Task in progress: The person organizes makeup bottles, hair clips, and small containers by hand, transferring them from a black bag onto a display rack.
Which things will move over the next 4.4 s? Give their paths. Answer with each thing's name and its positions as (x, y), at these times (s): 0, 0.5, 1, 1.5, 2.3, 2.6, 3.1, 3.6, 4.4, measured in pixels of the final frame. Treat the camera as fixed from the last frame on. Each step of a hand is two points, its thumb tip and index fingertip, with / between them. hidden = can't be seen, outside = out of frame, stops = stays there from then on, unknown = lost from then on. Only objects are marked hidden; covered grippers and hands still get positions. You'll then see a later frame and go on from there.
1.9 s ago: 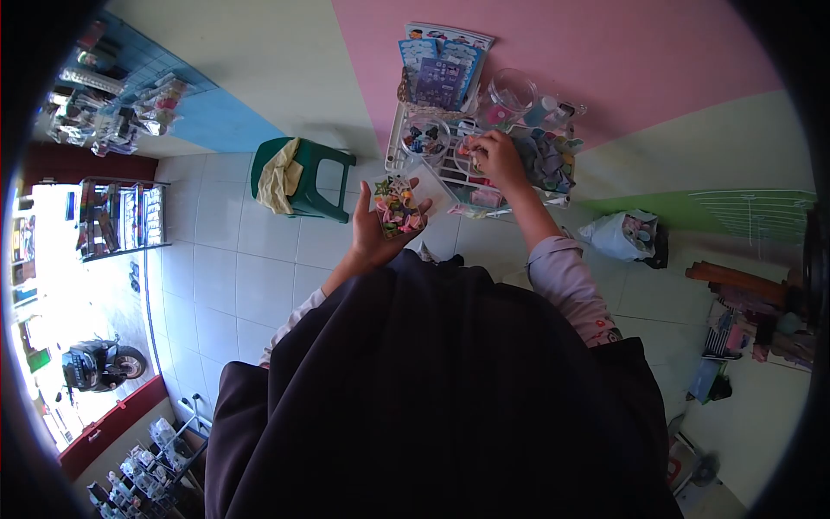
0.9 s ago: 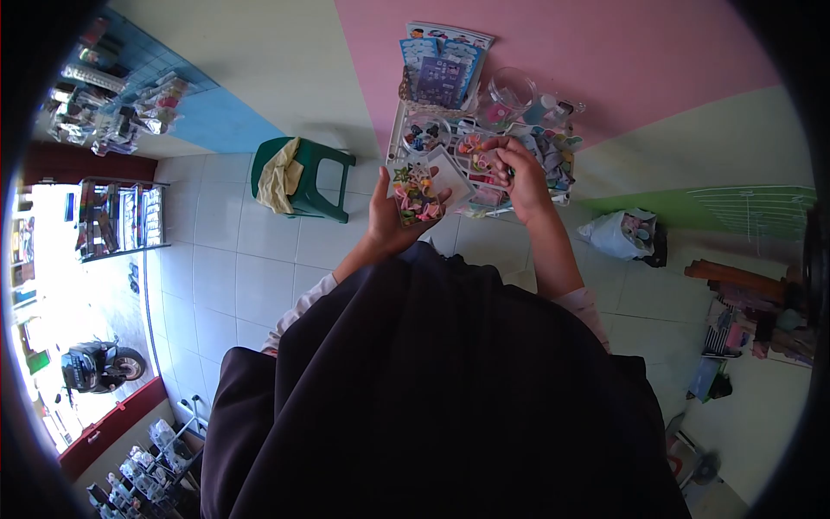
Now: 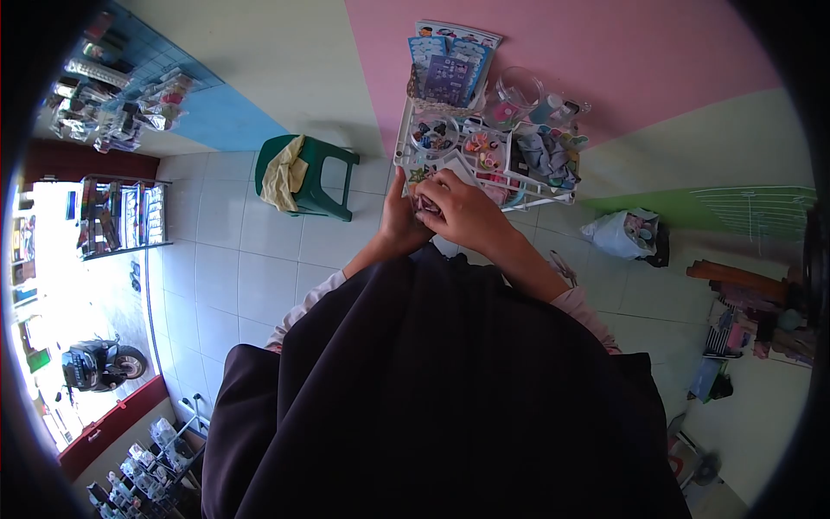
plastic packet with a bunch of colorful hair clips: (421, 178) (429, 187) (446, 182) (432, 181) (433, 179) (432, 185) (433, 193) (433, 188) (434, 194)
left hand: (396, 168)/(446, 173) (402, 160)/(456, 165) (414, 151)/(462, 153) (390, 158)/(441, 160) (391, 154)/(446, 158) (405, 158)/(454, 164) (401, 162)/(454, 168) (393, 163)/(440, 164) (404, 162)/(454, 166)
right hand: (425, 216)/(423, 191) (439, 195)/(437, 185) (461, 168)/(462, 163) (501, 141)/(501, 140) (475, 163)/(475, 151) (434, 190)/(430, 173) (437, 178)/(440, 173) (502, 143)/(505, 140) (435, 183)/(435, 174)

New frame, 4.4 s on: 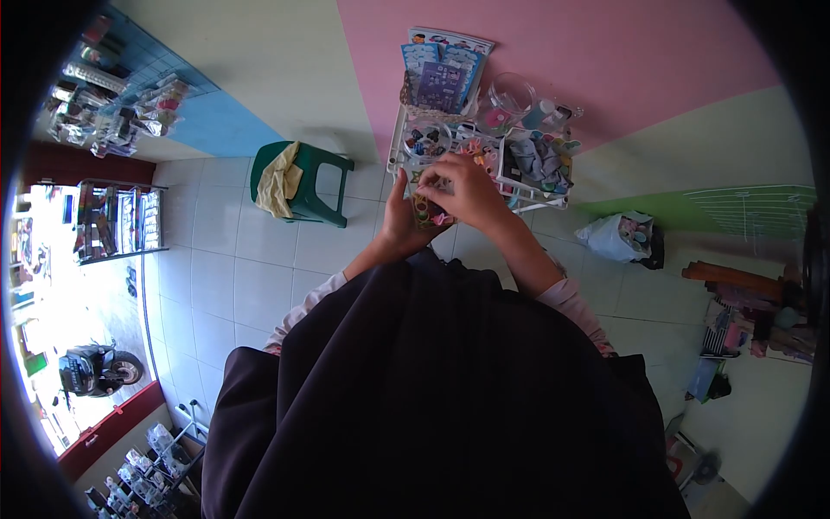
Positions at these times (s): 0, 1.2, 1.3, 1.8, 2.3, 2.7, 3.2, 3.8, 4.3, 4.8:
plastic packet with a bunch of colorful hair clips: (427, 201) (423, 193) (425, 191) (413, 189) (410, 184) (419, 188) (416, 186) (417, 182) (425, 185) (425, 187)
small pink hair clip: hidden (450, 176) (472, 152) hidden hidden hidden hidden hidden hidden hidden
left hand: (397, 170)/(446, 173) (387, 167)/(438, 169) (384, 167)/(432, 168) (371, 168)/(420, 166) (381, 166)/(430, 169) (375, 164)/(424, 164) (379, 161)/(426, 159) (391, 160)/(439, 163) (389, 160)/(436, 159) (388, 161)/(432, 161)
right hand: (427, 190)/(427, 181) (454, 174)/(452, 175) (475, 150)/(474, 154) (461, 154)/(463, 147) (415, 199)/(413, 190) (482, 159)/(483, 155) (449, 176)/(447, 168) (427, 212)/(425, 203) (453, 177)/(458, 168) (460, 164)/(460, 150)

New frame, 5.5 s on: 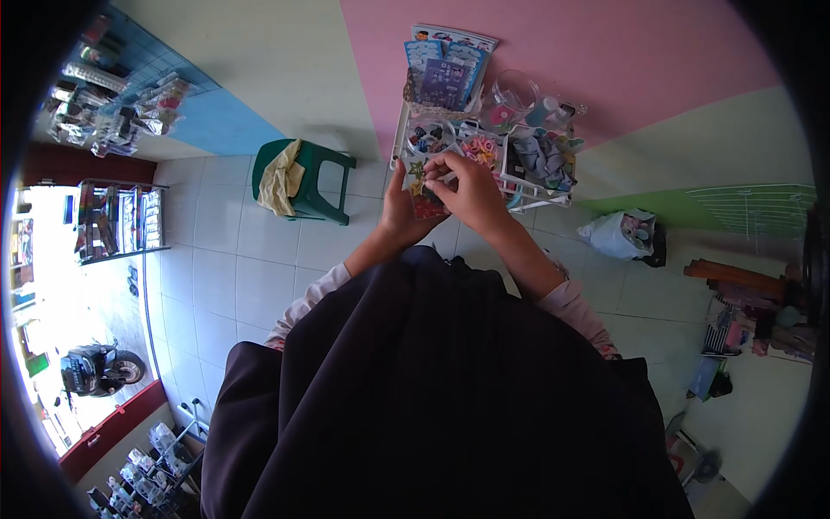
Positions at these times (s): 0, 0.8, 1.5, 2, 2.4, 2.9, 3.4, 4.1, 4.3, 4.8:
right hand: (432, 181)/(432, 167) (435, 181)/(438, 172) (440, 195)/(426, 184) (432, 177)/(428, 169) (430, 180)/(435, 174) (446, 174)/(446, 166) (439, 178)/(443, 166) (424, 189)/(432, 181) (428, 184)/(433, 176) (480, 158)/(482, 140)

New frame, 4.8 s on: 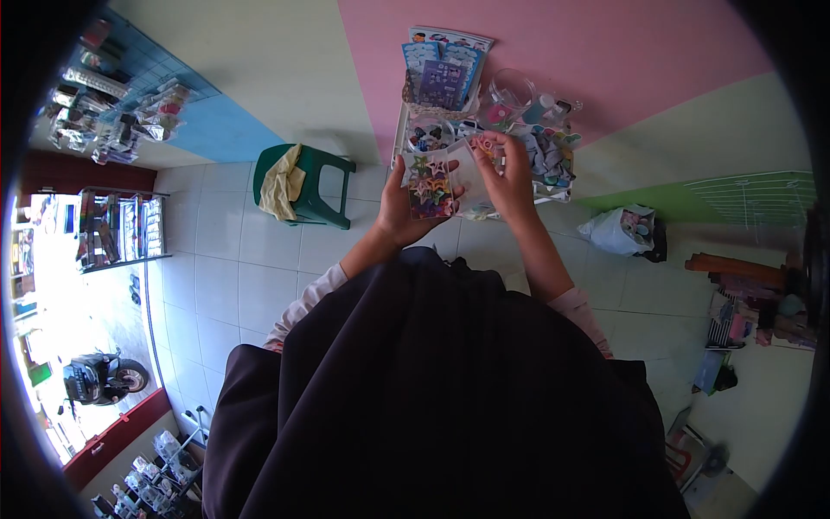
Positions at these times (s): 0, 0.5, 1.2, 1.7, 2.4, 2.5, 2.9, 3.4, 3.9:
plastic packet with a bunch of colorful hair clips: (434, 184) (430, 182) (421, 192) (426, 203) (426, 207) (425, 207) (425, 209) (435, 195) (447, 192)
left hand: (396, 156)/(447, 156) (388, 152)/(445, 157) (390, 170)/(398, 162) (403, 173)/(418, 166) (408, 176)/(407, 172) (407, 177)/(407, 173) (410, 181)/(413, 174) (423, 170)/(423, 165) (414, 138)/(400, 120)
right hand: (479, 154)/(481, 137) (462, 173)/(450, 164) (449, 188)/(423, 183) (450, 193)/(421, 190) (449, 194)/(420, 194) (449, 194)/(419, 195) (449, 194)/(418, 196) (454, 201)/(439, 201) (468, 197)/(458, 199)

